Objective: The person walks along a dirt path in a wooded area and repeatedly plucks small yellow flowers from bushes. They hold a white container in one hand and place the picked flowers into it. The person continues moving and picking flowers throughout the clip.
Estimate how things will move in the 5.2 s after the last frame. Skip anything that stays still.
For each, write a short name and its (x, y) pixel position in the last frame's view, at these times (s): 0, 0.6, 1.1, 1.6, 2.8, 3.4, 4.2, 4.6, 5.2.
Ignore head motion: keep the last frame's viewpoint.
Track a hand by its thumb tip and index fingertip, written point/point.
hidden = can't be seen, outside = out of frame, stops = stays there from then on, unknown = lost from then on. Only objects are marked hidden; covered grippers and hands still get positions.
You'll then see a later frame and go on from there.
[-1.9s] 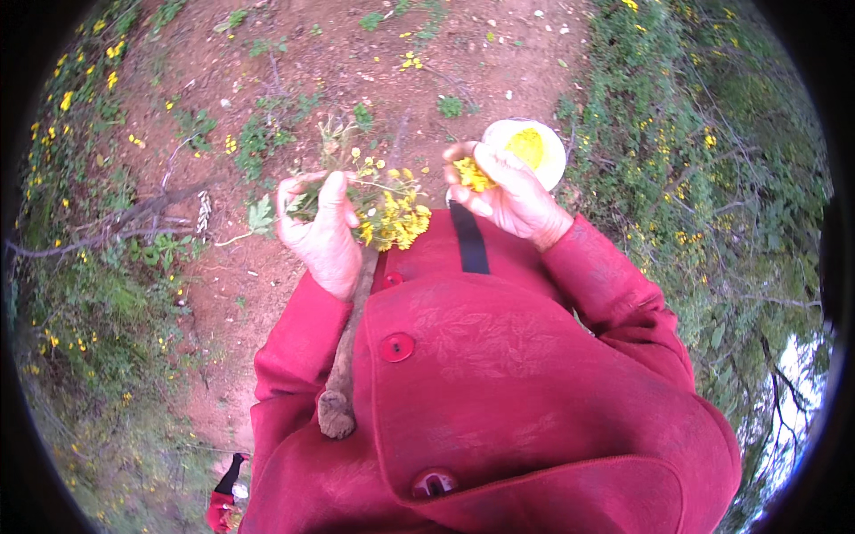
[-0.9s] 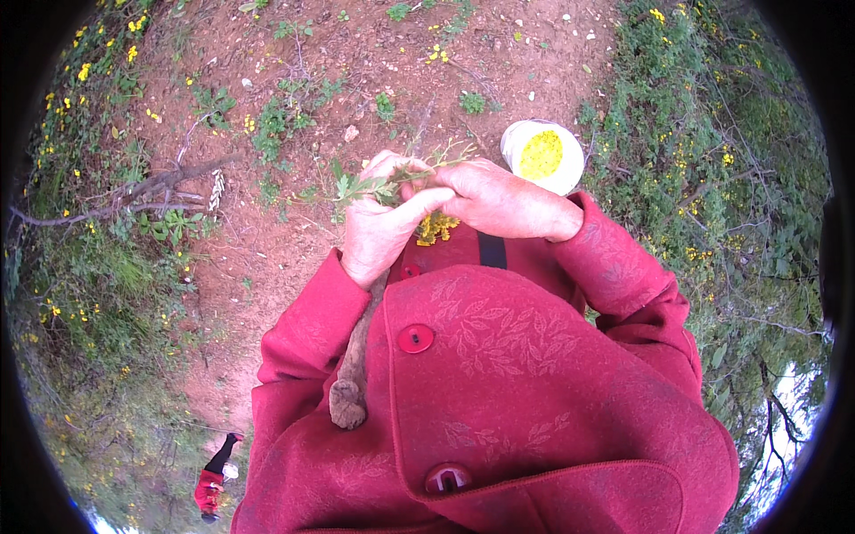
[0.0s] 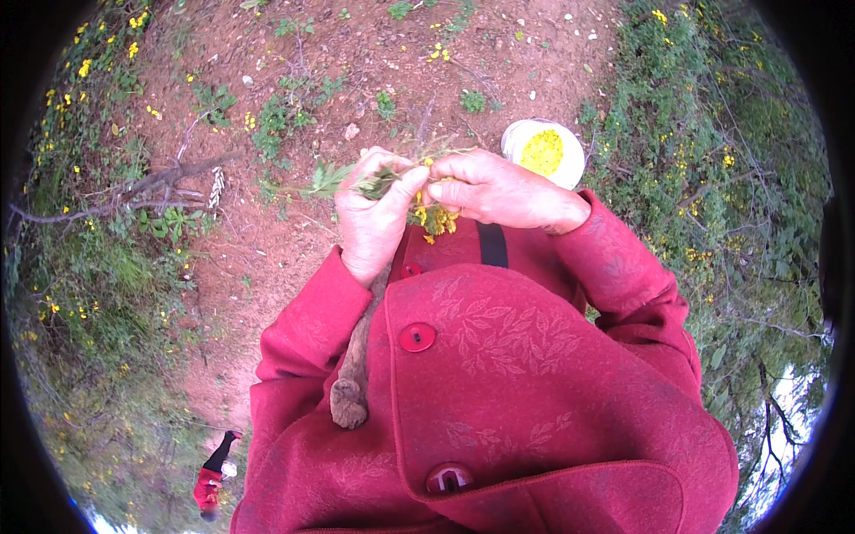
leafy stem with yellow flowers: (394, 190) (388, 188) (379, 185) (391, 186) (396, 176) (401, 174) (405, 175) (383, 182) (394, 202)
left hand: (418, 170)/(410, 170) (392, 156)/(385, 157) (380, 155)/(374, 156) (420, 166)/(410, 161) (374, 150)/(376, 144) (412, 166)/(408, 150) (413, 164)/(408, 158) (367, 151)/(371, 158) (345, 158)/(360, 175)
right hand: (435, 191)/(435, 203) (454, 168)/(445, 175) (442, 164)/(437, 172) (429, 161)/(425, 170) (513, 147)/(502, 140) (440, 158)/(439, 158) (433, 167)/(427, 185) (514, 147)/(507, 152) (525, 120)/(508, 106)

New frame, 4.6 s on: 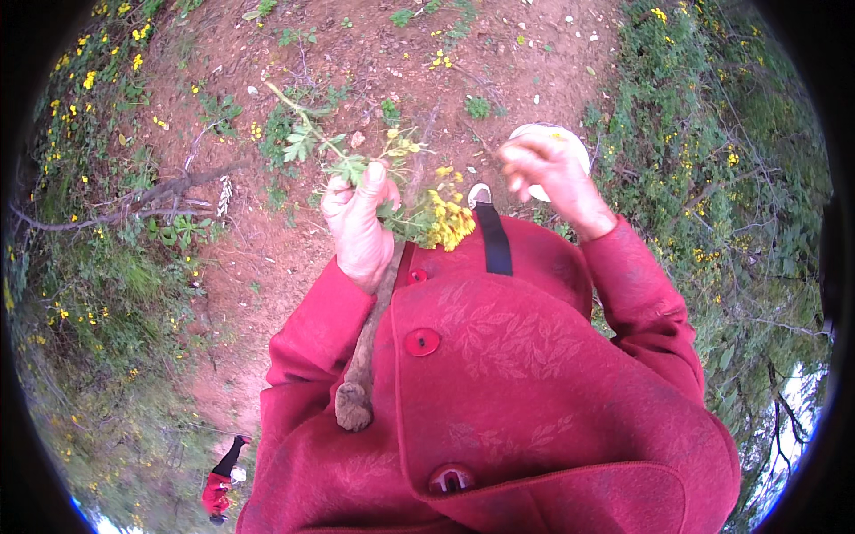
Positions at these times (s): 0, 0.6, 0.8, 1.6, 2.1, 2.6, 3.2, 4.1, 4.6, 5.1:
leafy stem with yellow flowers: (385, 194) (395, 213) (382, 220) (380, 198) (385, 195) (385, 193) (397, 201) (383, 202) (390, 201) (396, 198)
left hand: (369, 164)/(373, 170) (347, 172)/(362, 187) (352, 170)/(361, 180) (395, 170)/(388, 169) (403, 174)/(392, 178) (405, 175)/(397, 177) (417, 182)/(408, 178) (362, 160)/(366, 168) (392, 167)/(392, 162) (425, 180)/(421, 182)
right hand: (515, 155)/(508, 159) (525, 128)/(509, 113) (488, 137)/(476, 131) (449, 155)/(432, 138) (465, 140)/(457, 134) (493, 123)/(487, 116) (483, 133)/(473, 134) (571, 154)/(573, 136) (465, 191)/(464, 176) (446, 170)/(439, 171)

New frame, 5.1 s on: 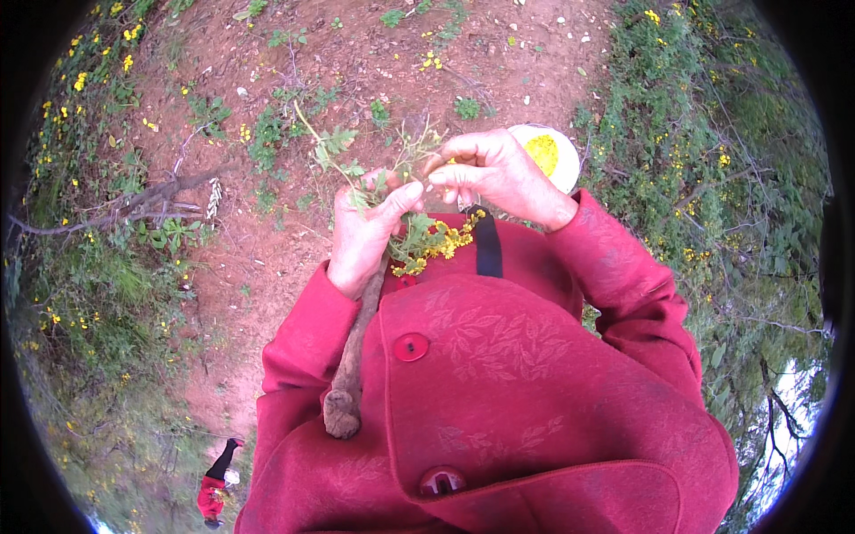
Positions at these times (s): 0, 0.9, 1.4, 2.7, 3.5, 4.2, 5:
leafy stem with yellow flowers: (385, 203) (367, 206) (362, 205) (400, 204) (405, 192) (402, 193) (413, 203)
left hand: (414, 185)/(410, 187) (361, 163)/(356, 172) (336, 160)/(351, 164) (415, 188)/(409, 189) (412, 192)/(402, 181) (407, 186)/(399, 181) (421, 196)/(410, 183)
right hand: (435, 175)/(428, 176) (521, 142)/(513, 137) (438, 221)/(426, 188) (441, 190)/(439, 203) (454, 180)/(448, 175) (479, 169)/(471, 160) (498, 115)/(447, 138)

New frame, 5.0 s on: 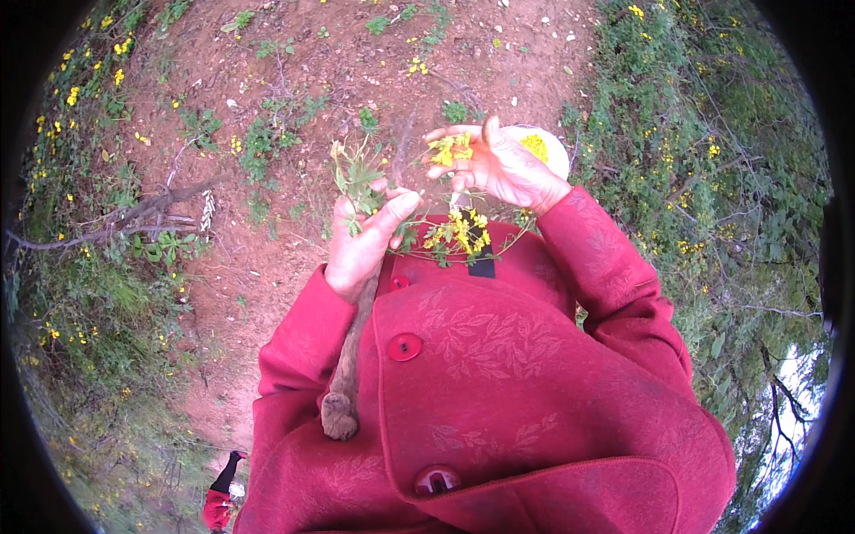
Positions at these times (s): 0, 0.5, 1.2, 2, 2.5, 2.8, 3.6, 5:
leafy stem with yellow flowers: (401, 207) (389, 209) (388, 203) (375, 196) (379, 191) (377, 192) (342, 182) (362, 170)
left hand: (408, 200)/(397, 187) (385, 180)/(387, 187) (376, 175)/(376, 188) (358, 168)/(358, 176) (367, 166)/(371, 180) (382, 176)/(383, 183) (352, 172)/(346, 175) (370, 176)/(370, 178)
right hand: (481, 116)/(432, 142) (440, 173)/(436, 172) (453, 191)/(435, 183) (551, 147)/(540, 149) (473, 212)/(455, 147) (470, 161)/(463, 155) (500, 149)/(483, 144) (401, 192)/(396, 187)

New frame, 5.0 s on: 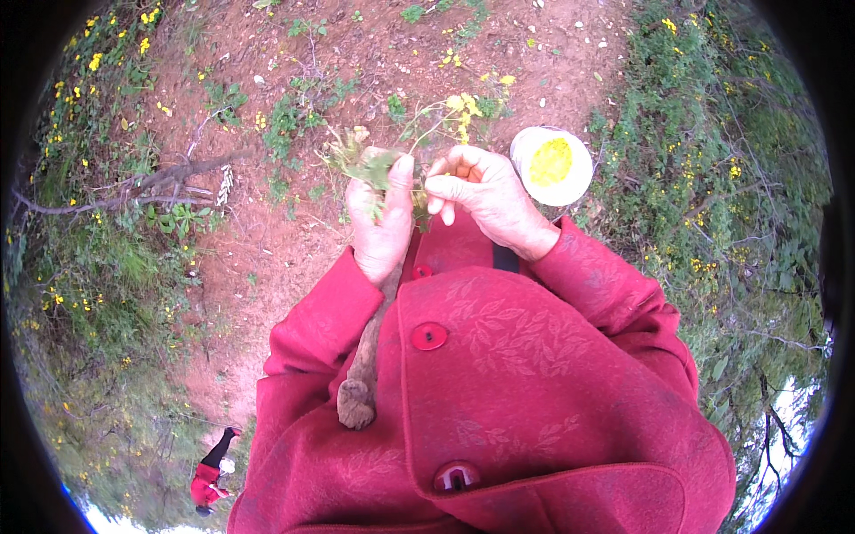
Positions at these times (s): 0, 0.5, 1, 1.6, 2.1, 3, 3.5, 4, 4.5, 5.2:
leafy stem with yellow flowers: (398, 154) (396, 149) (397, 153) (406, 169) (405, 174) (386, 160) (380, 161) (386, 156) (379, 152) (362, 120)
left hand: (406, 160)/(405, 163) (415, 161)/(416, 166) (413, 159)/(414, 164) (421, 170)/(414, 182) (417, 171)/(411, 185) (395, 156)/(397, 170) (373, 157)/(381, 158) (359, 146)/(383, 151) (357, 150)/(372, 154) (379, 149)/(371, 140)
right hand: (436, 180)/(431, 175) (451, 165)/(444, 159) (439, 162)/(432, 156) (511, 123)/(472, 131) (513, 126)/(506, 119) (509, 127)/(483, 137) (560, 130)/(550, 123) (518, 186)/(503, 143) (464, 177)/(465, 193) (405, 178)/(411, 175)

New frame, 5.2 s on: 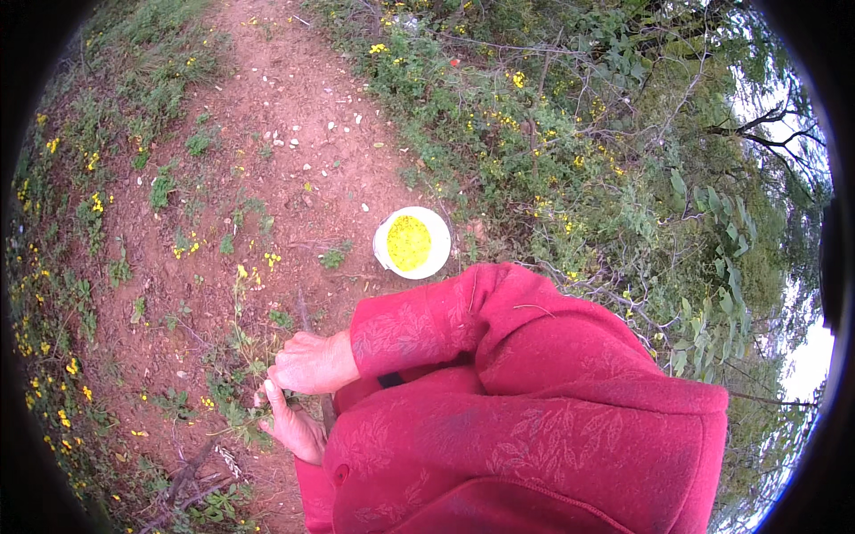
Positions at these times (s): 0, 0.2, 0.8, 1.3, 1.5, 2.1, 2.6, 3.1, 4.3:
leafy stem with yellow flowers: (247, 371) (241, 383) (269, 382) (290, 366) (295, 362) (285, 356) (280, 412) (280, 462) (280, 462)
small yellow flower sprig: hidden hidden (226, 274) (263, 247) (284, 257) (262, 320) (263, 375) (270, 363) (365, 217)
left hand: (265, 385)/(261, 379) (263, 386)/(259, 389) (274, 386)/(278, 392) (295, 377)/(297, 383) (303, 377)/(304, 382) (275, 397)/(232, 426) (276, 392)/(286, 397) (284, 379)/(289, 375) (269, 400)/(276, 392)
right hand: (295, 386)/(297, 380) (297, 387)/(297, 380) (341, 327)/(355, 335) (333, 247)/(312, 238) (288, 249)/(269, 246) (266, 337)/(263, 335) (243, 354)/(250, 366) (272, 371)/(271, 367) (372, 229)/(368, 231)

